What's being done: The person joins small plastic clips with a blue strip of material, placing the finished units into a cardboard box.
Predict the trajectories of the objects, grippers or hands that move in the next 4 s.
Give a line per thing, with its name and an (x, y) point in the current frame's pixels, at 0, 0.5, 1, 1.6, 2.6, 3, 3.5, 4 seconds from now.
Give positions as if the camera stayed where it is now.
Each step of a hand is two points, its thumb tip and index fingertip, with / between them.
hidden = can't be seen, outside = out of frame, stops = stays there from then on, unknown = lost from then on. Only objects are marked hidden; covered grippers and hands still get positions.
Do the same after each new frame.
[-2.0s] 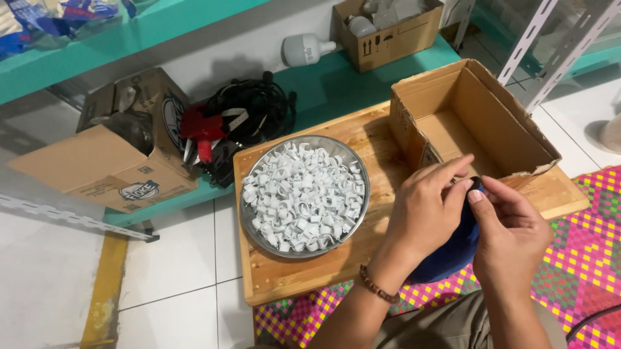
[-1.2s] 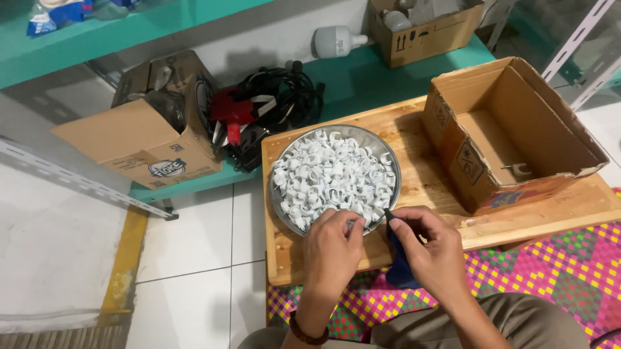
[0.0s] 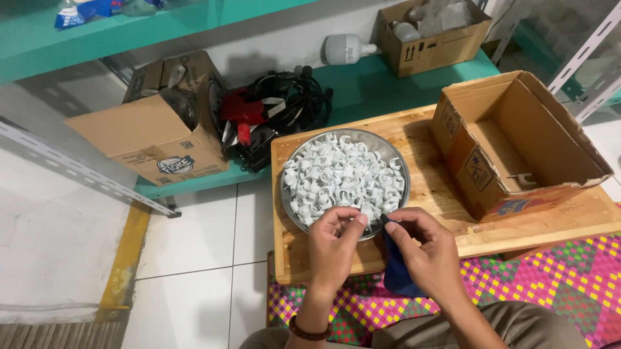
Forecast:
dark blue cloth: (398, 266) (387, 270) (385, 272) (384, 277) (388, 277) (393, 277) (388, 279) (385, 278)
white plastic cable clip: (363, 217) (371, 219) (365, 225) (367, 232) (376, 236) (377, 237) (375, 238) (370, 235)
left hand: (362, 219)/(364, 218) (374, 233)/(374, 211) (370, 237)/(366, 218) (373, 243)/(369, 227) (380, 246)/(384, 225) (379, 245)/(385, 224) (385, 251)/(380, 226) (375, 245)/(374, 227)
right hand: (390, 230)/(389, 221) (385, 232)/(383, 222) (383, 243)/(379, 239) (382, 248)/(380, 242) (392, 243)/(385, 233) (392, 247)/(387, 234) (389, 247)/(385, 233) (385, 249)/(383, 238)

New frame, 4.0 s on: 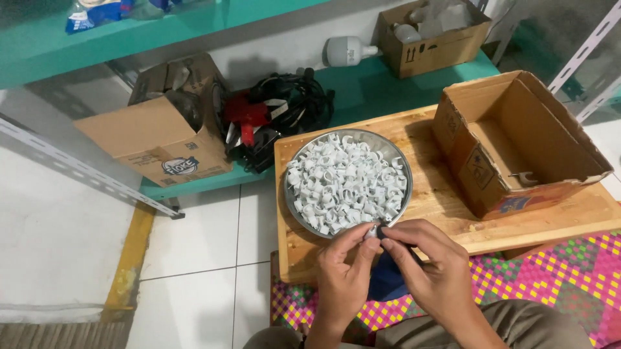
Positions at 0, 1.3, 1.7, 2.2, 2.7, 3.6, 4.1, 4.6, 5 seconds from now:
left hand: (376, 243)/(375, 226) (368, 240)/(375, 224) (377, 246)/(375, 223) (363, 238)/(366, 219) (376, 252)/(379, 223) (365, 247)/(372, 224) (374, 249)/(377, 226) (362, 247)/(363, 232) (371, 248)/(369, 229)
right hand: (387, 247)/(385, 237) (385, 254)/(381, 243) (387, 251)/(383, 242) (383, 261)/(383, 250) (385, 253)/(380, 240) (387, 246)/(381, 239) (389, 245)/(382, 233) (395, 240)/(389, 230) (389, 250)/(379, 237)

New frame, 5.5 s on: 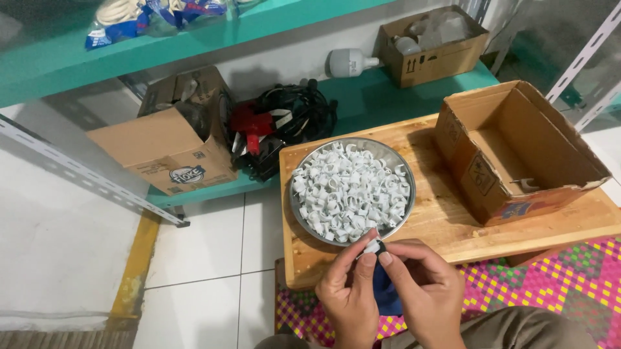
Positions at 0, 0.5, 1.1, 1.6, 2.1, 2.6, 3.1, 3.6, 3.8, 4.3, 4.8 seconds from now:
dark blue cloth: (386, 289) (382, 290) (372, 287) (374, 288) (374, 291) (372, 292) (381, 295) (405, 265) (434, 250) (508, 250) (486, 258)
white plastic cable clip: (372, 247) (368, 248) (365, 241) (358, 245) (356, 242) (363, 245) (371, 250) (387, 236) (417, 214) (515, 175) (502, 150)
left hand: (373, 256)/(372, 240) (367, 259)/(366, 244) (362, 252)/(361, 238) (353, 249)/(354, 238) (352, 241)/(355, 226) (362, 254)/(365, 242) (373, 260)/(369, 246) (395, 250)/(389, 231) (429, 225)/(422, 210) (543, 178)/(524, 169) (492, 195)/(499, 187)
right hand: (386, 263)/(385, 251) (388, 265)/(391, 257) (382, 268)/(372, 250) (377, 260)/(370, 243) (369, 267)/(368, 251) (376, 268)/(368, 257) (382, 262)/(384, 251) (422, 235)/(423, 226) (447, 228)/(448, 216) (548, 202)/(552, 194) (498, 210)/(502, 200)

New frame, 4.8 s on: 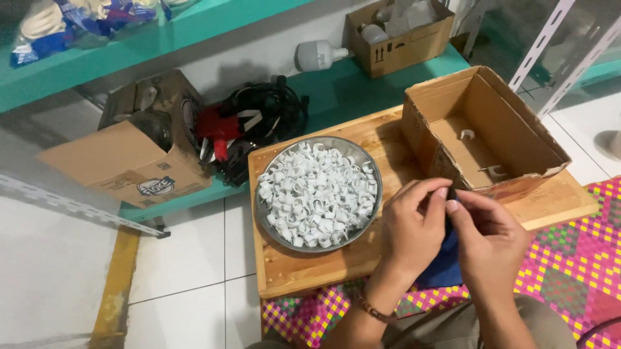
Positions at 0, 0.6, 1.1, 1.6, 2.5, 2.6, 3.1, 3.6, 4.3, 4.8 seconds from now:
dark blue cloth: (443, 255) (348, 282) (353, 283) (348, 282) (350, 294) (348, 295) (343, 293) stops
white plastic cable clip: hidden hidden (300, 233) (333, 242) (332, 256) (331, 255) (326, 253) (333, 258) (333, 259) (333, 264)
left hand: (442, 194)/(449, 185) (311, 232)/(302, 217) (307, 235)/(304, 229) (322, 247)/(324, 236) (330, 273)/(326, 264) (329, 271)/(325, 263) (325, 267)/(318, 246) (328, 269)/(325, 246) (325, 262)/(331, 244) (326, 265)/(337, 251)
right hand: (453, 206)/(458, 195) (354, 251)/(351, 242) (351, 255)/(349, 246) (352, 252)/(351, 241) (351, 259)/(346, 250) (350, 263)/(344, 252) (347, 266)/(343, 260) (344, 267)/(338, 261) (340, 276)/(335, 266) (344, 270)/(338, 258)

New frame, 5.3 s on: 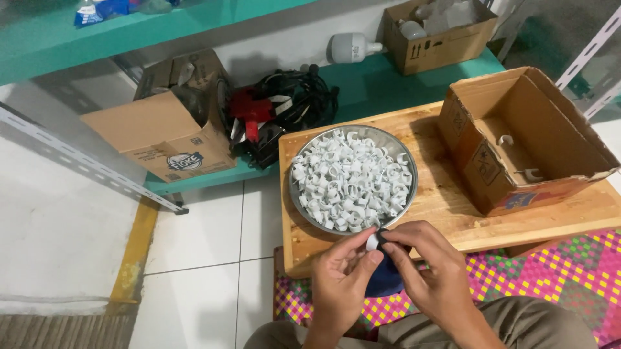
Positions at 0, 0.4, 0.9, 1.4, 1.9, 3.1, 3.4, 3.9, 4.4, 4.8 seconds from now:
left hand: (379, 258)/(375, 231) (373, 253)/(373, 228) (370, 246)/(372, 230) (372, 244)/(376, 232) (374, 249)/(374, 236) (381, 262)/(369, 241) (384, 265)/(375, 243) (372, 254)/(371, 237) (360, 247)/(364, 231) (372, 254)/(368, 235)
right hand: (389, 251)/(385, 240) (388, 249)/(386, 237) (387, 257)/(385, 247) (391, 253)/(385, 244) (394, 257)/(389, 245) (389, 264)/(383, 252) (395, 259)/(385, 246) (386, 258)/(382, 243) (389, 257)/(381, 249) (391, 254)/(383, 244)

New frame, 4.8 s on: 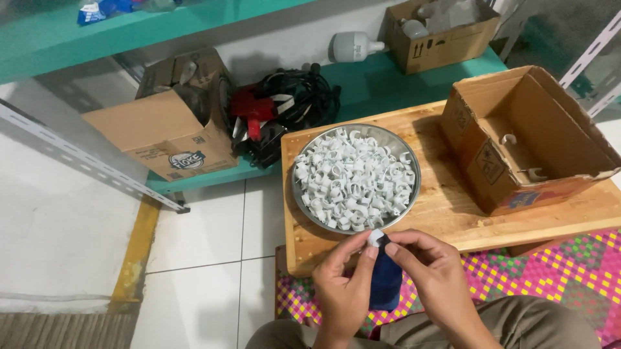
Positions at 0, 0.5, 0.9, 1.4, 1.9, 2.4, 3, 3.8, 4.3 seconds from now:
left hand: (373, 253)/(369, 234) (374, 253)/(372, 238) (367, 252)/(370, 238) (357, 248)/(359, 235) (372, 250)/(375, 231) (375, 254)/(379, 234) (374, 258)/(374, 237) stops
right hand: (393, 252)/(385, 243) (389, 257)/(381, 245) (374, 273)/(374, 245) (387, 259)/(382, 242) (386, 261)/(378, 247) (384, 260)/(380, 244) (392, 264)/(384, 252) (390, 258)/(389, 248) (395, 255)/(400, 243)

